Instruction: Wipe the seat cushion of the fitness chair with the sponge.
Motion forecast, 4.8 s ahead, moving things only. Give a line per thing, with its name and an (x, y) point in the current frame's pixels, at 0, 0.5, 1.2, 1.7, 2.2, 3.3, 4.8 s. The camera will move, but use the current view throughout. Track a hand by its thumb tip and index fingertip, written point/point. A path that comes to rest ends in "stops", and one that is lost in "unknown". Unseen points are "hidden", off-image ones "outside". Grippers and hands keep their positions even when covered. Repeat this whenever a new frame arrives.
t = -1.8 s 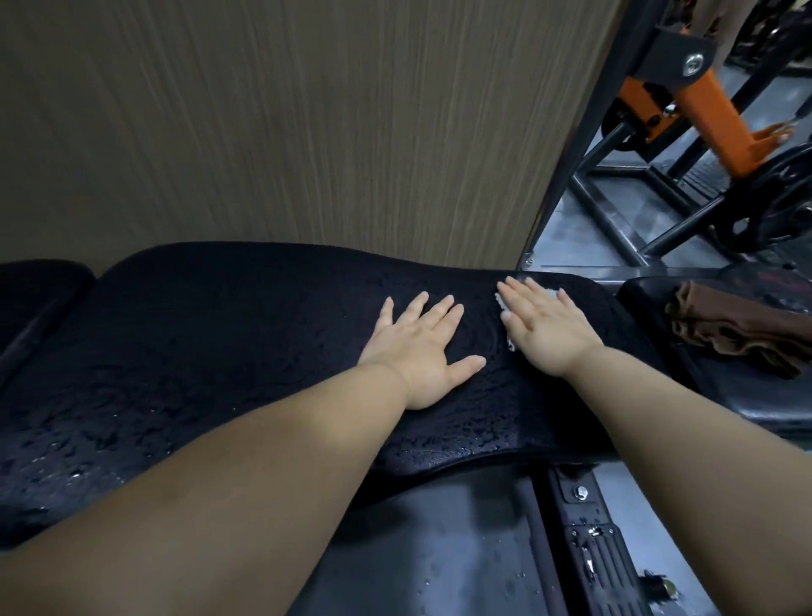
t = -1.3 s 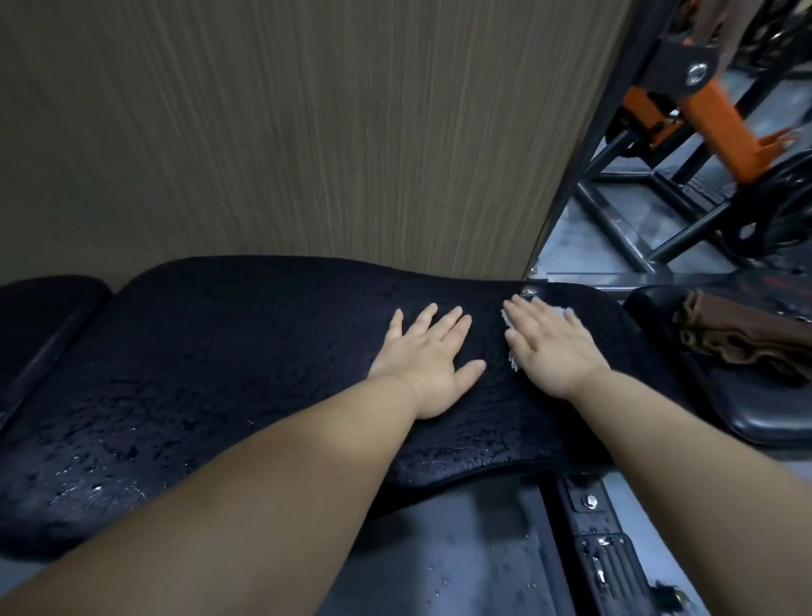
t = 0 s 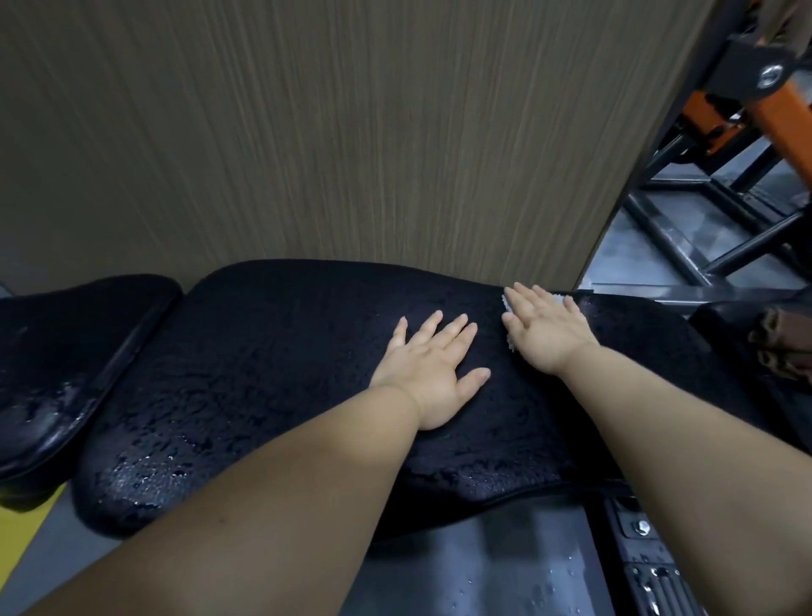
light blue cleaning cloth: (533, 319) (540, 438) (489, 293) (486, 427) (449, 377) (429, 421) (413, 288)
left hand: (484, 364)/(471, 319) (456, 352)/(451, 314) (434, 349)/(428, 309) (426, 349)/(421, 315) (386, 353)/(387, 314) (375, 352)/(377, 314) (350, 345)/(356, 307)
right hand: (506, 310)/(507, 285) (504, 441)/(502, 412) (463, 287)/(468, 267) (445, 436)/(449, 387) (413, 376)/(416, 334) (388, 429)/(397, 374) (381, 286)/(392, 264)

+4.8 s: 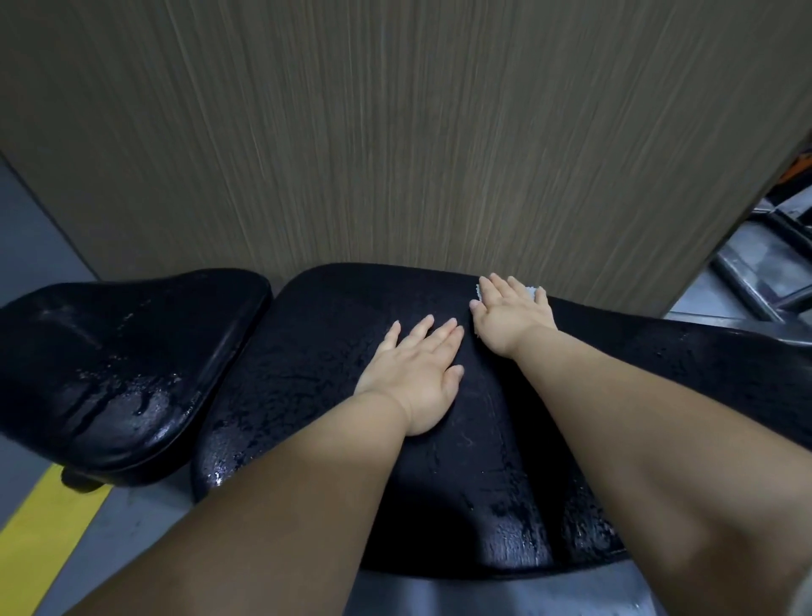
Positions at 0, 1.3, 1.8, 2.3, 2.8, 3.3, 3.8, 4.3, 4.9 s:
light blue cleaning cloth: (507, 304) (441, 374) (449, 291) (415, 370) (384, 397) (387, 295) (368, 346) (344, 376) (332, 289)
left hand: (456, 359)/(457, 320) (364, 379)/(373, 335) (371, 356)/(376, 316) (337, 384)/(337, 341) (330, 374)/(337, 333) (327, 362)/(324, 320) (312, 369)/(308, 324) (281, 386)/(281, 340) (263, 391)/(278, 339)
right hand: (476, 299)/(484, 276) (397, 367)/(415, 331) (414, 287)/(429, 266) (373, 371)/(388, 330) (336, 396)/(352, 349) (353, 296)/(365, 269) (328, 349)/(338, 311) (297, 380)/(310, 336) (299, 292)/(309, 266)

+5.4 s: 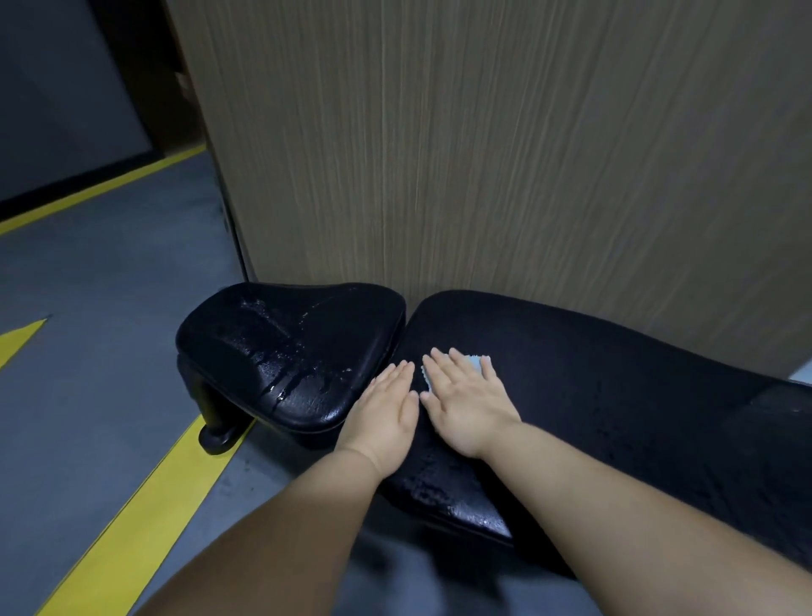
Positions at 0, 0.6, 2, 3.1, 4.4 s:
light blue cleaning cloth: (457, 381) (453, 453) (327, 384) (262, 350) (288, 354)
left hand: (410, 388)/(409, 356) (417, 415)/(418, 376) (340, 378)/(351, 347) (272, 357)/(294, 329) (303, 364)/(321, 327)
right hand: (424, 389)/(428, 351) (484, 415)/(479, 362) (383, 353)/(370, 352) (348, 359)/(367, 331) (347, 357)/(362, 330)

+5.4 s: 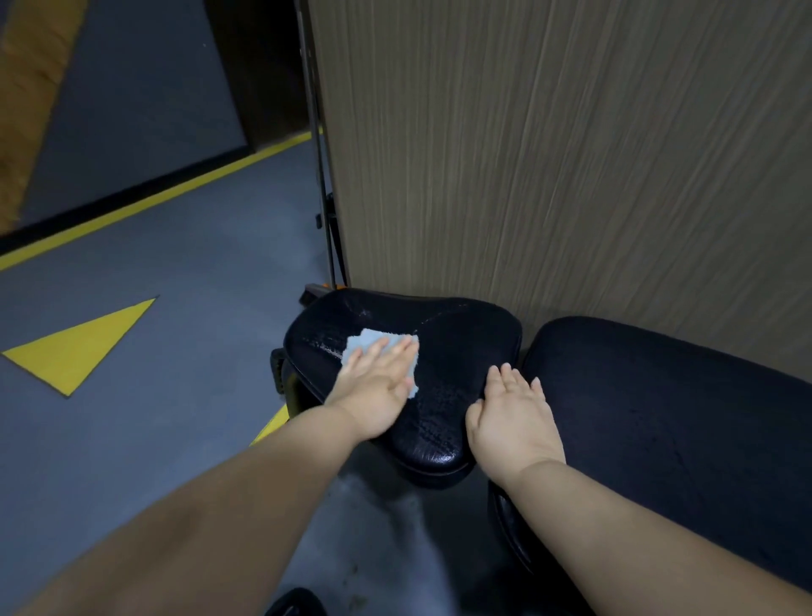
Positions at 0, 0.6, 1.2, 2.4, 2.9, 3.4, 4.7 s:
light blue cleaning cloth: (381, 362) (407, 345) (433, 354) (401, 316) (411, 314) (475, 312) (348, 359)
left hand: (404, 371)/(414, 334) (420, 355)/(442, 325) (442, 366)/(466, 339) (420, 327)/(431, 304) (434, 320)/(443, 310) (487, 315)/(504, 300) (368, 369)/(377, 337)
right hand: (479, 395)/(493, 360) (481, 431)/(455, 391) (491, 422)/(458, 388) (482, 424)/(455, 391) (484, 421)/(456, 392) (486, 422)/(459, 391) (489, 414)/(465, 382)

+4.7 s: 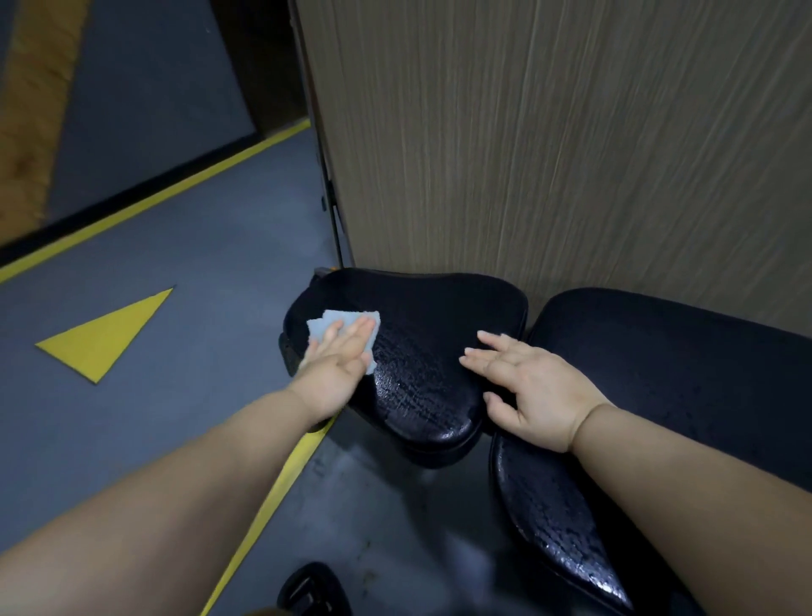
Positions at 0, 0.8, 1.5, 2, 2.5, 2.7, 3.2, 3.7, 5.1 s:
light blue cleaning cloth: (344, 340) (454, 398) (488, 323) (503, 290) (479, 353) (454, 391) (442, 341) (464, 284) (396, 304)
left hand: (364, 350)/(374, 317) (465, 423)/(500, 384) (506, 335)/(520, 307) (523, 296)/(529, 279) (499, 367)/(521, 334) (476, 409)/(496, 365) (458, 353)/(478, 319) (473, 292)/(488, 266) (403, 310)/(422, 286)
right hand: (486, 393)/(463, 361) (524, 390)/(516, 368) (532, 388)/(523, 388) (537, 384)/(520, 377) (533, 379)/(518, 362) (507, 379)/(502, 380) (490, 337)/(483, 330) (481, 341)/(477, 320) (448, 373)/(439, 358)

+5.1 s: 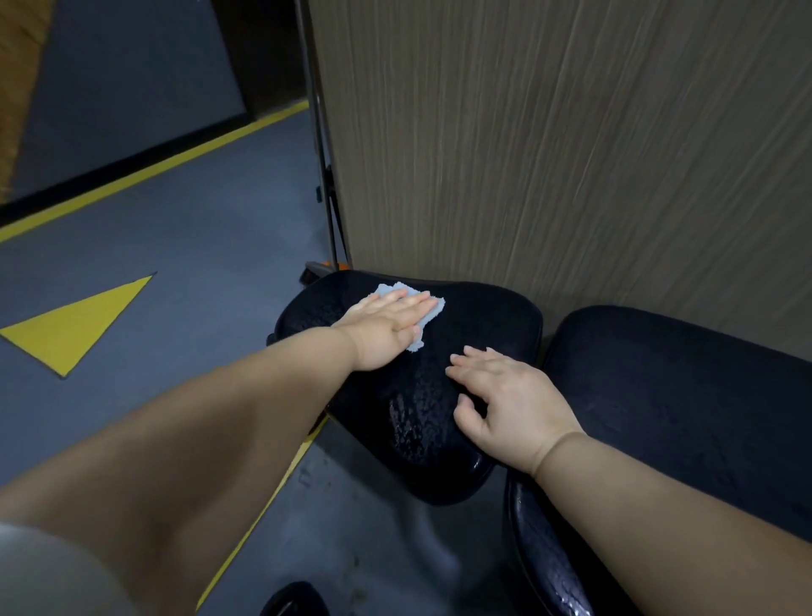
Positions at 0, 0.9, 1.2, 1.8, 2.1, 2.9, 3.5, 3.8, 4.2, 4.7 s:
light blue cleaning cloth: (405, 314) (363, 359) (356, 330) (347, 276) (326, 286) (440, 405) (468, 411) (487, 399) (495, 380) (548, 377)
left hand: (413, 322)/(433, 295) (376, 374)/(400, 338) (367, 336)/(387, 308) (357, 277)/(365, 257) (331, 289)/(337, 265) (470, 428)/(489, 375) (408, 374)/(421, 345) (421, 378)/(433, 354) (430, 381)/(446, 358) (435, 380)/(447, 357)
right hand: (464, 397)/(452, 376) (466, 391)/(453, 371) (464, 389)/(451, 369) (463, 390)/(451, 370) (463, 390)/(450, 371) (518, 386)/(508, 355) (421, 416)/(461, 377) (434, 393)/(495, 359) (478, 395)/(496, 353) (554, 379)/(564, 346)

